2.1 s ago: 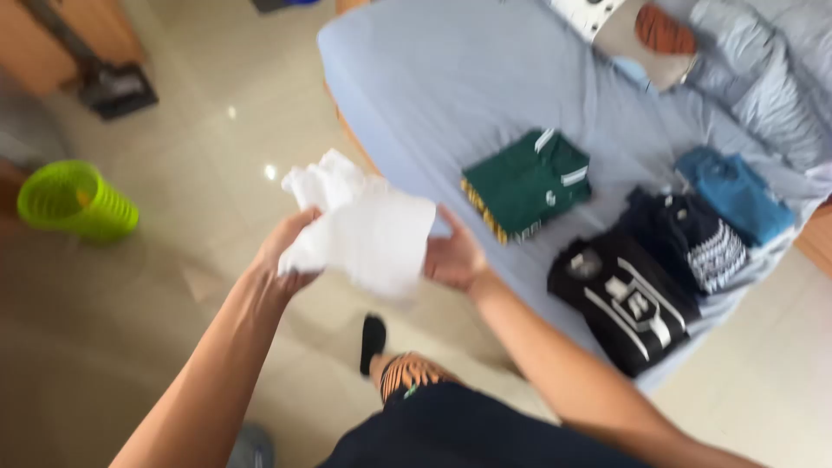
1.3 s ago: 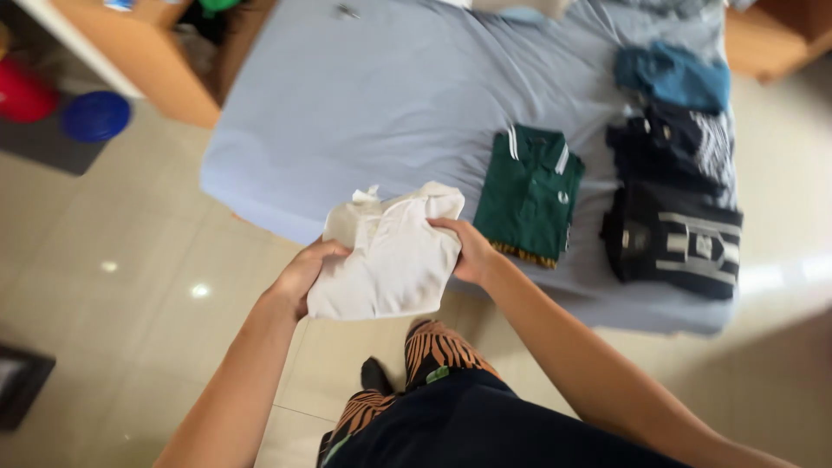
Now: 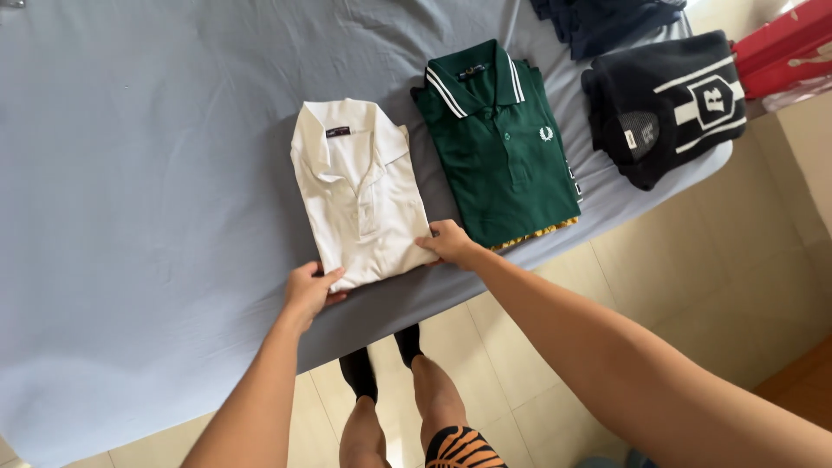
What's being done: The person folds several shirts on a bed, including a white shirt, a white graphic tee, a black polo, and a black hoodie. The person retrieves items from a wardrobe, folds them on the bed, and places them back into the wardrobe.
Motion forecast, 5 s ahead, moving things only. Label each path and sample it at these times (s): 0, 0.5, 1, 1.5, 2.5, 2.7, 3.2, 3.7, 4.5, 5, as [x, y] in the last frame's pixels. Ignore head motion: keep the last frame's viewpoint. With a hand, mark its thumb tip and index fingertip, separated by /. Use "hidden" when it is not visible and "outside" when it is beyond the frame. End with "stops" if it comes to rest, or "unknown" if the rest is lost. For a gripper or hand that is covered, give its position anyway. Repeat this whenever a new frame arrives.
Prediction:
white polo shirt: [361, 196] [365, 213] [355, 205] stops
left hand: [339, 269]/[330, 268] [333, 310]/[331, 311] [335, 341]/[331, 338] [564, 302]/[556, 279] outside outside outside outside outside outside
right hand: [413, 242]/[420, 236] [425, 269]/[431, 256] [474, 310]/[477, 277] outside outside outside outside outside outside outside

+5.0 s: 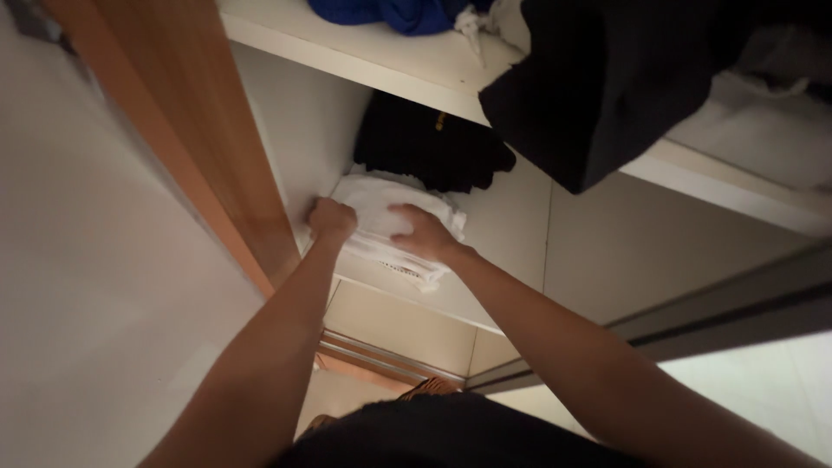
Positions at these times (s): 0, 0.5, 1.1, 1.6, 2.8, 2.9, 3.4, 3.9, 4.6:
white T-shirt: [385, 212] [400, 223] [384, 208] [415, 205] outside outside outside outside outside
left hand: [343, 211]/[328, 209] [350, 229]/[338, 231] [392, 201]/[361, 173] [402, 211]/[410, 209] [564, 368]/[608, 389] [672, 437]/[713, 456] outside outside outside
right hand: [393, 243]/[388, 210] [436, 258]/[417, 239] [383, 165]/[394, 175] [442, 178]/[432, 161] outside outside outside unknown

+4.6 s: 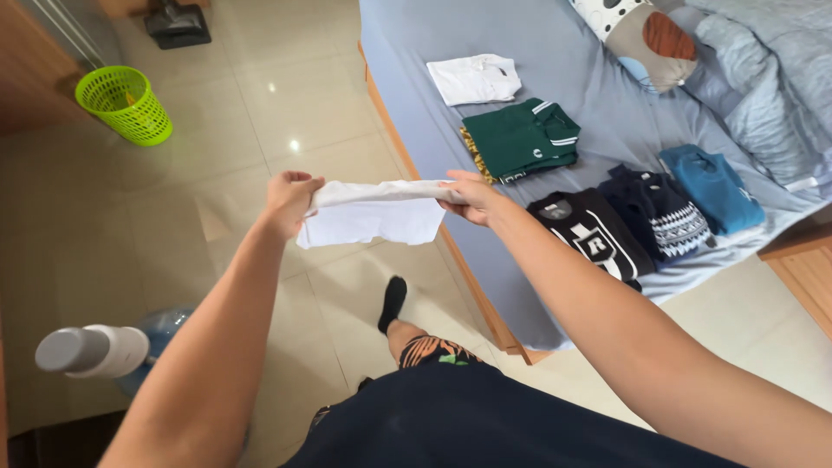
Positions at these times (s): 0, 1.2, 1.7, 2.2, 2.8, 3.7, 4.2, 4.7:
white T-shirt: [374, 211] [384, 46] outside [483, 54] [474, 57] [470, 68] [469, 67] [474, 30]
left hand: [319, 179]/[305, 179] [348, 30]/[345, 33] outside [452, 39]/[454, 36] [435, 42]/[434, 46] [497, 57]/[510, 55] [493, 52]/[495, 51] [479, 2]/[475, 8]
right hand: [441, 183]/[451, 174] [426, 41]/[429, 39] outside [481, 81]/[486, 82] [459, 87]/[464, 96] [502, 59]/[508, 53] [500, 54]/[501, 55] [484, 26]/[485, 36]

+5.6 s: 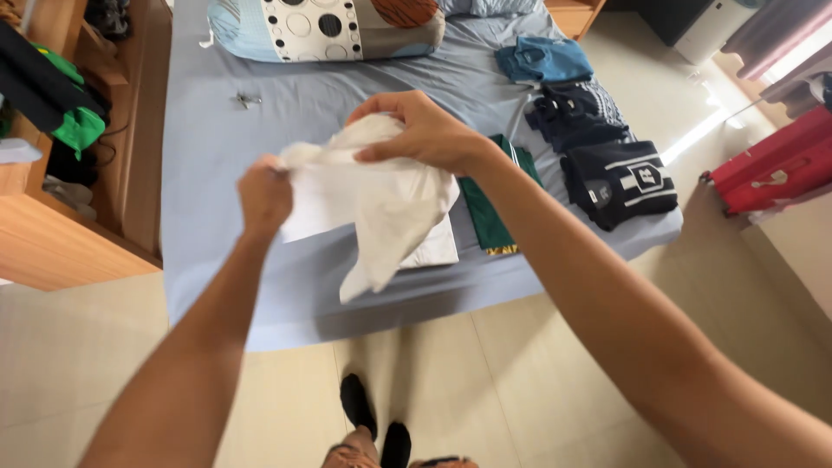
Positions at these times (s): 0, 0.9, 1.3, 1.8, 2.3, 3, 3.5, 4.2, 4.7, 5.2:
white T-shirt: [377, 198] [189, 282] [210, 239] [284, 222] [287, 226] [272, 236] [282, 248] [250, 232] [268, 225] [259, 231]
left hand: [282, 169]/[282, 175] [24, 262]/outside [78, 194]/[43, 210] [222, 160]/[196, 143] [218, 284]/[210, 292] [177, 280]/[176, 281] [169, 330]/[171, 333] [166, 333]/[171, 338] [175, 334]/[172, 342] [173, 344]/[166, 353]
right hand: [357, 155]/[347, 121] [324, 215]/[329, 217] [340, 175]/[347, 179] [360, 157]/[357, 145] [341, 281]/[366, 280] [350, 294]/[386, 291] [394, 311]/[408, 314] [163, 229]/[168, 224] [168, 202]/[172, 197] [158, 196]/[151, 191]

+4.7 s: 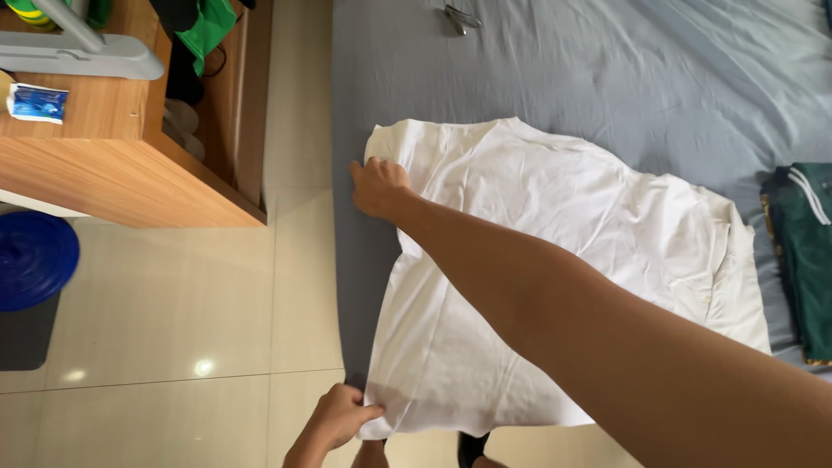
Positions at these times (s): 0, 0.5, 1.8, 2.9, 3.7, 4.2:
white T-shirt: [526, 266] [516, 274] [572, 290] [569, 277] [563, 279] [575, 281]
left hand: [377, 413]/[366, 418] [372, 426]/[361, 439] [447, 442]/[444, 424] [461, 409]/[448, 423] [454, 435]/[446, 457] [513, 447]/[507, 467]
right hand: [362, 188]/[364, 177] [358, 182]/[349, 171] [521, 130]/[500, 135] [525, 146]/[522, 123] [530, 171]/[529, 132] [553, 168]/[560, 159]

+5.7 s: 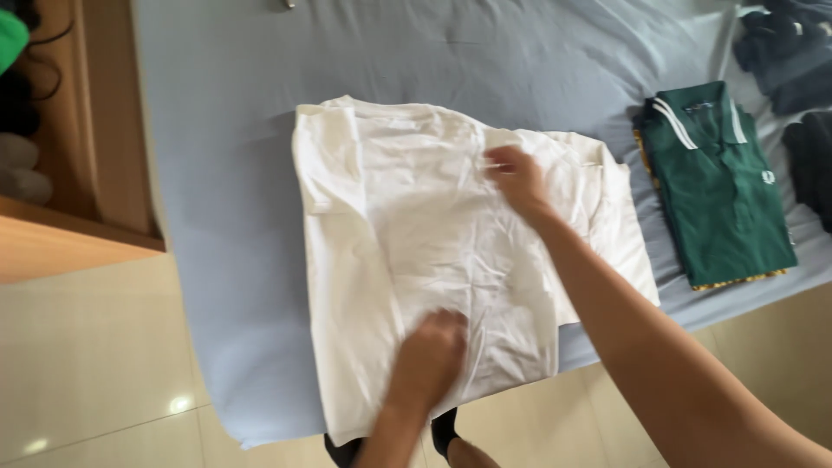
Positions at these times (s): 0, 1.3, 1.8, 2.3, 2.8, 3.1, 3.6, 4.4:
white T-shirt: [422, 260] [420, 271] [384, 279] [382, 272] [379, 256] [383, 273] [393, 283] [390, 306]
left hand: [457, 336]/[461, 325] [493, 417]/[501, 410] [406, 447]/[397, 452] [397, 447]/[398, 444] [378, 435]/[374, 424] [329, 443]/[327, 449] [346, 443]/[342, 446] outside/[326, 461]
right hand: [488, 175]/[486, 155] [520, 113]/[521, 105] [373, 120]/[377, 104] [414, 209]/[435, 166] [445, 283]/[470, 256] [459, 412]/[471, 396] [453, 422]/[461, 415] outside

